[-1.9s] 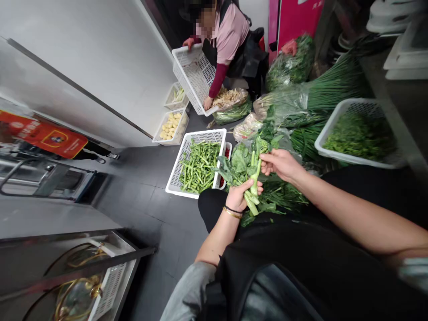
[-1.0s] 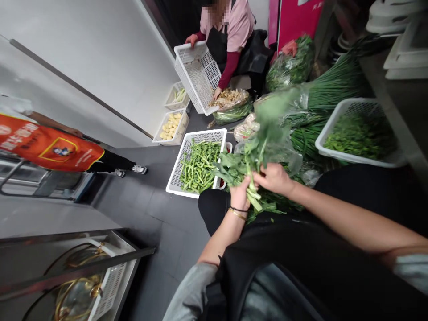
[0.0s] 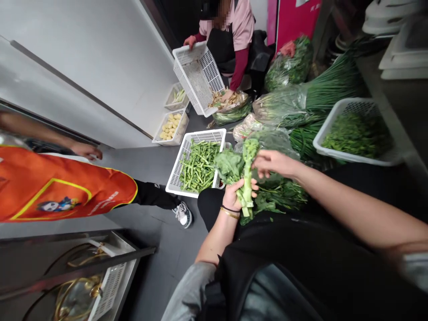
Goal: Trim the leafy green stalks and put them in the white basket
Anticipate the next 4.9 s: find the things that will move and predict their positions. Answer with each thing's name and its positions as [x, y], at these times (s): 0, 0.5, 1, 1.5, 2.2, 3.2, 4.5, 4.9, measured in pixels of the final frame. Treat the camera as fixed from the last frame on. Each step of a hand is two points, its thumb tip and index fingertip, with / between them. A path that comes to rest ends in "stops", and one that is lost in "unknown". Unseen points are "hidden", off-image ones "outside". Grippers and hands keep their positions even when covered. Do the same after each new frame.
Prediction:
bunch of leafy green stalks: [243, 173] [237, 175] [241, 175] [240, 176] [241, 178] [245, 184] [226, 171] [239, 179]
left hand: [246, 178]/[253, 182] [242, 177]/[248, 178] [249, 181]/[248, 178] [250, 186]/[251, 185] [242, 176]/[247, 179] [242, 182]/[244, 185] [231, 165]/[233, 165] [239, 174]/[242, 174]
right hand: [253, 167]/[255, 170] [252, 174]/[251, 180] [248, 162]/[259, 168] [247, 161]/[257, 167] [247, 184]/[259, 183] [256, 161]/[264, 166] [283, 156]/[289, 149] [251, 165]/[258, 169]

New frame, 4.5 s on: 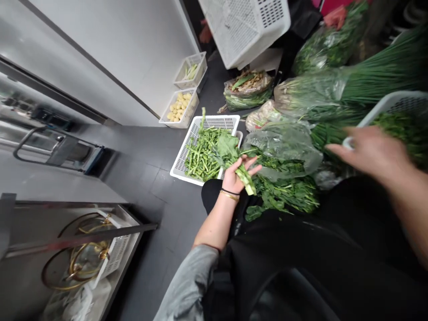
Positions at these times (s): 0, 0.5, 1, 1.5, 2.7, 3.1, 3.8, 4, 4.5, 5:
bunch of leafy green stalks: [237, 164] [250, 174] [240, 169] [248, 183] [241, 184] [253, 189] [258, 187] [218, 175] [249, 172] [243, 170]
left hand: [242, 158]/[245, 158] [250, 169]/[254, 169] [248, 175]/[248, 176] [252, 181]/[249, 174] [244, 182]/[242, 180] [254, 188]/[256, 190] [258, 187]/[260, 192] [220, 168]/[221, 171] [261, 176]/[260, 175] [250, 167]/[251, 167]
right hand: [305, 154]/[312, 146] [268, 161]/[273, 165] [269, 202]/[279, 198] unknown

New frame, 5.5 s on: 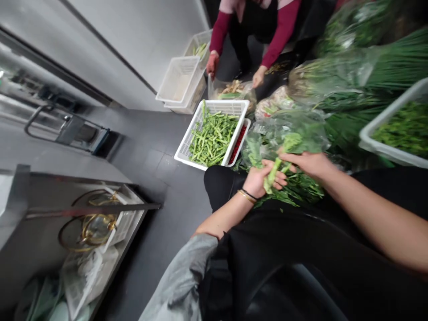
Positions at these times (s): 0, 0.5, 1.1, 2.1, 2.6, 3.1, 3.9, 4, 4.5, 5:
bunch of leafy green stalks: [273, 166] [282, 161] [274, 160] [269, 164] [194, 142] [223, 139] [249, 157] [259, 158] [272, 153] [267, 151]
left hand: [277, 163]/[279, 170] [281, 168]/[279, 170] [273, 158]/[278, 163] [273, 160]/[278, 167] [202, 136]/[204, 135] [224, 135]/[229, 137] [248, 151]/[252, 156] [260, 153]/[263, 159] [274, 147]/[269, 154] [270, 146]/[265, 152]
right hand: [277, 156]/[279, 158] [300, 188]/[306, 185] [281, 148]/[283, 160] [275, 153]/[277, 161] [256, 160]/[258, 164] [259, 163]/[261, 162] [254, 156]/[256, 156] [265, 154]/[265, 157] [272, 151]/[277, 157] [267, 147]/[273, 149]

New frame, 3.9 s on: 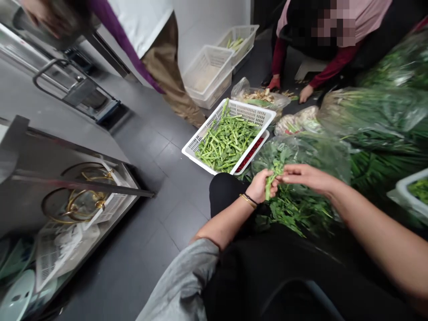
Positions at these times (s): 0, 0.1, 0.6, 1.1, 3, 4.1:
bunch of leafy green stalks: [273, 177] [284, 182] [304, 181] [300, 178] hidden hidden
left hand: [274, 170]/[276, 177] [286, 176]/[287, 183] [312, 177]/[299, 181] [305, 174]/[295, 178] [223, 151]/[215, 143] unknown
right hand: [280, 178]/[280, 178] [296, 180]/[291, 182] [307, 180]/[309, 188] [302, 174]/[306, 177] [323, 214]/[314, 202] [295, 202]/[288, 201]

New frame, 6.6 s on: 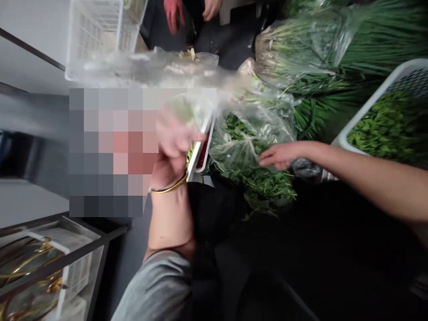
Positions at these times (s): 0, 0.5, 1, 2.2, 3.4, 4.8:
clear plastic bag of greens: [251, 129] [255, 144] [252, 136] [248, 143] [247, 127] [243, 132]
left hand: [197, 127]/[216, 149] [238, 183]/[242, 161] [236, 173]/[235, 177] [238, 172]/[236, 175] [252, 181]/[248, 180] [249, 180]/[248, 178]
right hand: [259, 170]/[260, 169] [252, 191]/[237, 182] [260, 116]/[268, 109] [253, 153]/[251, 140] [242, 152]/[240, 148] unknown

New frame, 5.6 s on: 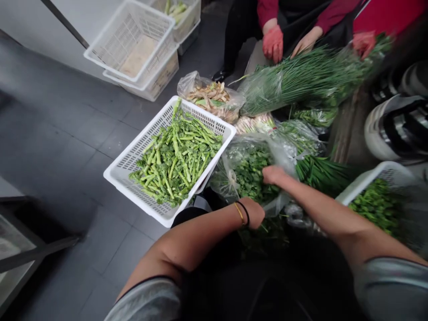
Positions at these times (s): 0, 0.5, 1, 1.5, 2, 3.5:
clear plastic bag of greens: [253, 169] [261, 180] hidden hidden hidden hidden
bunch of leafy green stalks: hidden [284, 165] [303, 211] [262, 224] [276, 256] [282, 268]
left hand: [258, 222]/[255, 216] [264, 189]/[260, 170] [298, 275]/[302, 245] [296, 260]/[277, 240] [317, 304]/[284, 251] [330, 311]/[291, 261]
right hand: [264, 178]/[263, 174] [312, 161]/[311, 153] [357, 180]/[350, 169] [297, 248]/[286, 237] [326, 295]/[314, 276] outside/[296, 302]

